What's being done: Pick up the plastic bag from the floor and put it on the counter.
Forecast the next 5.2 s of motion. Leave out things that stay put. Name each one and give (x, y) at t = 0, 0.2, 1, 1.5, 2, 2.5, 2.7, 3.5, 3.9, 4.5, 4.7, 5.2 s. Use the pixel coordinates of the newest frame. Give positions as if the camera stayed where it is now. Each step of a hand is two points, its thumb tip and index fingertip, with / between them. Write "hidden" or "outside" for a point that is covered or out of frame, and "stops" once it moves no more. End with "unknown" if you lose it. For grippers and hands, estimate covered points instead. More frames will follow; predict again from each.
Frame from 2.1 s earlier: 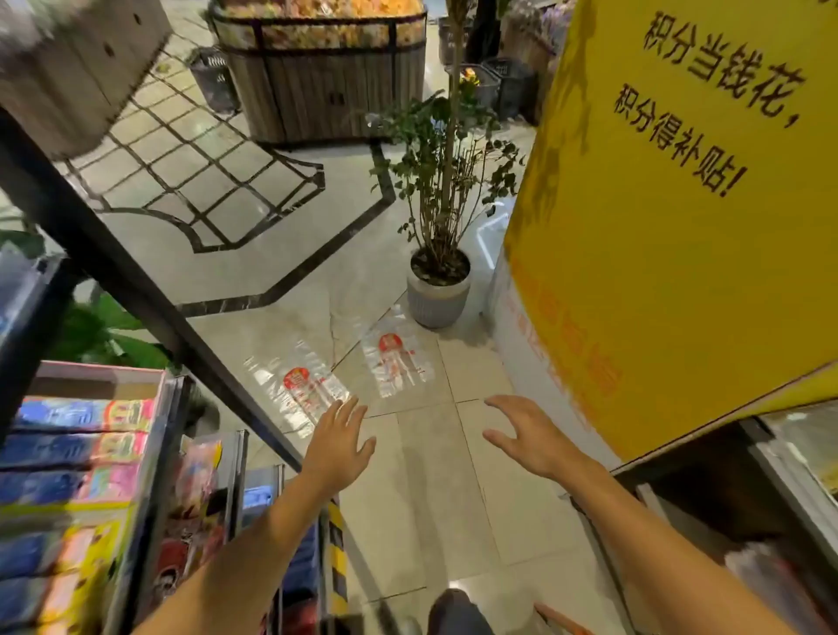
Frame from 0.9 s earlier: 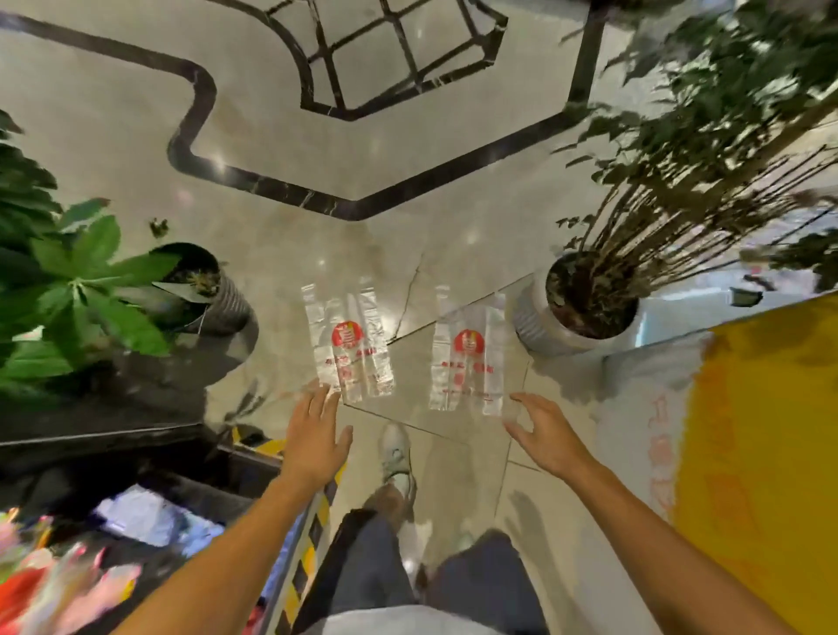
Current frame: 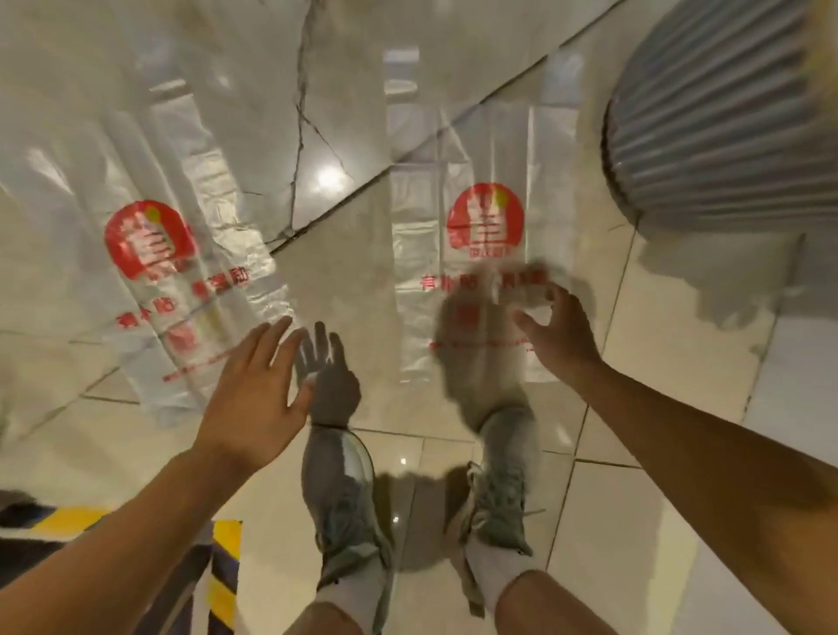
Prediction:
clear plastic bag with red logo: (484, 249) (484, 249) (469, 244) (371, 221) (342, 236) (334, 239) (339, 248) hidden hidden hidden hidden hidden
left hand: (312, 378)/(300, 337) (340, 349)/(326, 314) (382, 334)/(369, 298) (243, 348)/(222, 312) (179, 327)/(109, 338) (157, 340)/(138, 349) (133, 348)/(120, 355) unknown
right hand: (513, 309)/(537, 288) (515, 285)/(555, 263) (503, 278)/(529, 278) (383, 245)/(408, 224) (366, 267)/(385, 249) (358, 272)/(369, 245) (362, 277)/(375, 244) unknown

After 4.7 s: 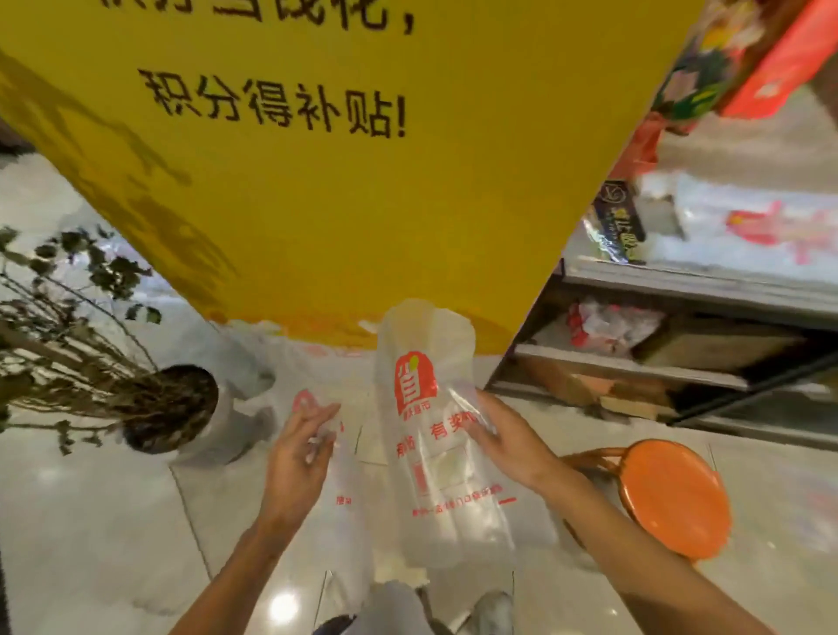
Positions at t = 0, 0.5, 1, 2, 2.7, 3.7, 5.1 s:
clear plastic bag with red logo: (439, 422) (758, 434) outside outside outside (836, 211) hidden
clear plastic bag with red logo: (330, 452) (623, 431) (771, 336) outside outside outside (777, 227)
left hand: (336, 435)/(340, 410) (653, 383)/(666, 361) (783, 295)/(801, 271) outside outside outside (833, 238)/(813, 226)
right hand: (460, 419)/(453, 384) (775, 416)/(760, 388) outside outside outside (801, 202)/(765, 202) (787, 196)/(773, 180)

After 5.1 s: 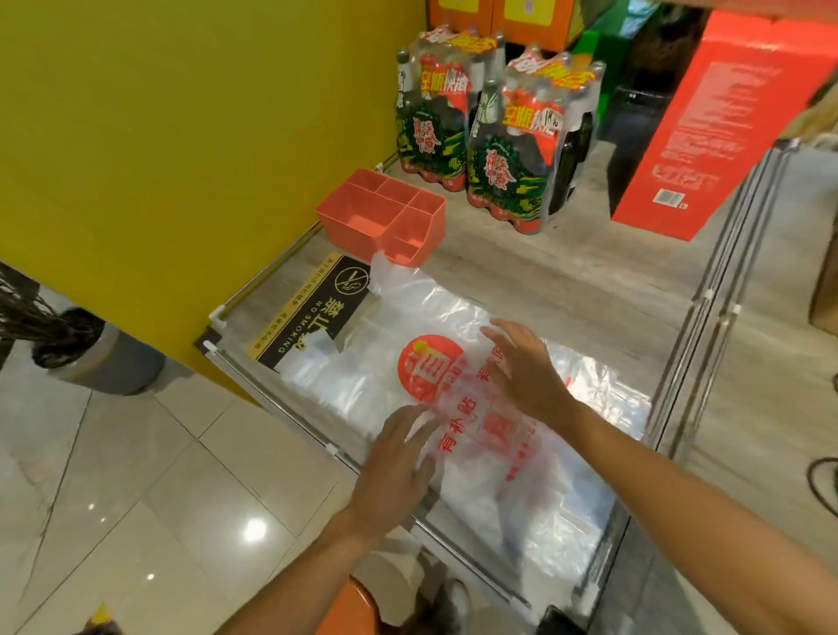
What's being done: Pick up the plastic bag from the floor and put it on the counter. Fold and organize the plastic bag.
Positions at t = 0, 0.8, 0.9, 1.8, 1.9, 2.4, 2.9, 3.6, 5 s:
left hand: (436, 450)/(442, 420) (392, 520)/(410, 454) (364, 549)/(388, 488) outside outside outside outside outside outside
right hand: (491, 363)/(487, 333) (490, 512)/(504, 459) (461, 573)/(482, 512) outside outside outside outside outside outside

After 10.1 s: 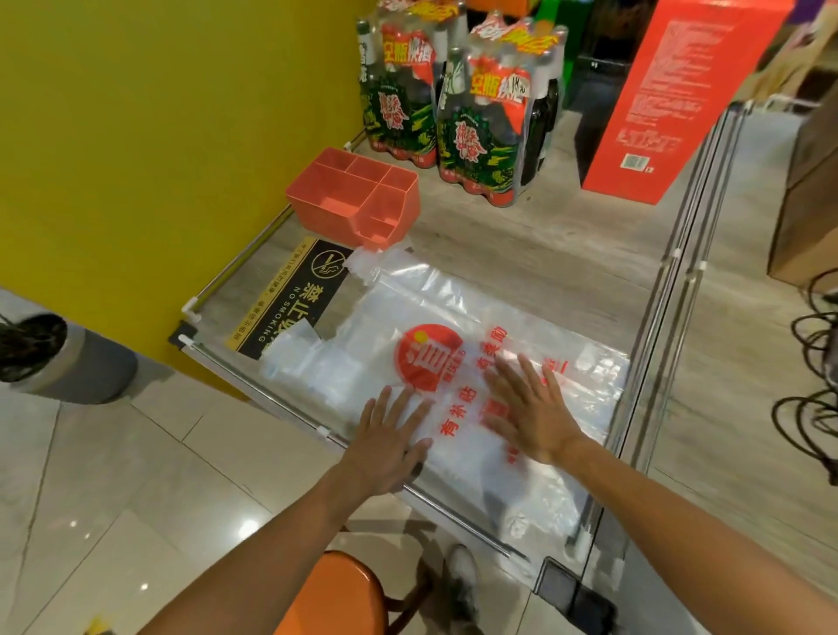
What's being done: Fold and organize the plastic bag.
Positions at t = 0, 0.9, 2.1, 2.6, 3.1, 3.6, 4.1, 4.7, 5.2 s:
clear plastic bag with red logo: (453, 372) (457, 363) (457, 363) (454, 362) (454, 363) (452, 362) (452, 362) (453, 343) (444, 366)
left hand: (426, 438)/(426, 398) (319, 467)/(332, 416) (374, 426)/(402, 389) (371, 429)/(401, 392) (371, 432)/(401, 393) (371, 427)/(400, 392) (371, 414)/(403, 393) (359, 377)/(374, 374) (349, 422)/(368, 397)
right hand: (487, 416)/(490, 369) (434, 472)/(444, 423) (409, 447)/(432, 395) (406, 451)/(425, 398) (406, 457)/(420, 409) (402, 451)/(418, 406) (413, 442)/(420, 404) (452, 433)/(445, 409) (413, 460)/(436, 438)

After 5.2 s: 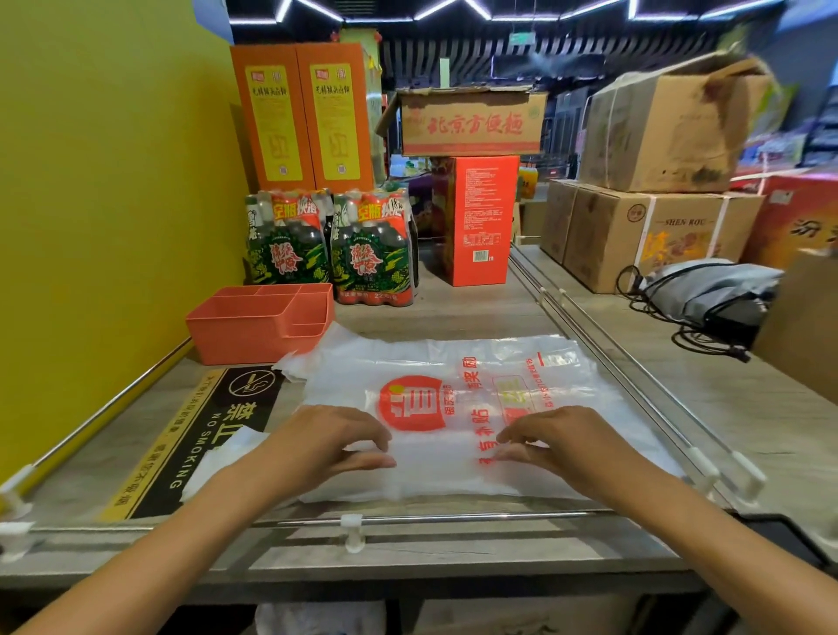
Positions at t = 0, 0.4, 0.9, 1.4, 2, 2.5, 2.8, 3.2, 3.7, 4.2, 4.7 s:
clear plastic bag with red logo: (448, 399) (446, 389) (443, 362) (456, 348) (453, 329) (466, 289) (463, 352) (455, 411) (447, 430) stops
left hand: (394, 462)/(391, 449) (390, 425)/(401, 410) (378, 380)/(382, 380) (364, 346)/(380, 342) (290, 301)/(340, 275) (226, 195)/(285, 159) (284, 278)/(323, 249) (329, 375)/(367, 358) (421, 405)/(431, 391) (427, 472)/(444, 413) (424, 469)/(440, 422)
right hand: (500, 456)/(497, 445) (500, 409)/(497, 410) (513, 362)/(502, 367) (533, 337)/(522, 336) (587, 290)/(555, 274) (664, 192)/(630, 175) (583, 273)/(555, 260) (543, 377)/(511, 359) (473, 406)/(460, 385) (474, 483)/(448, 420) (481, 447)/(462, 434)

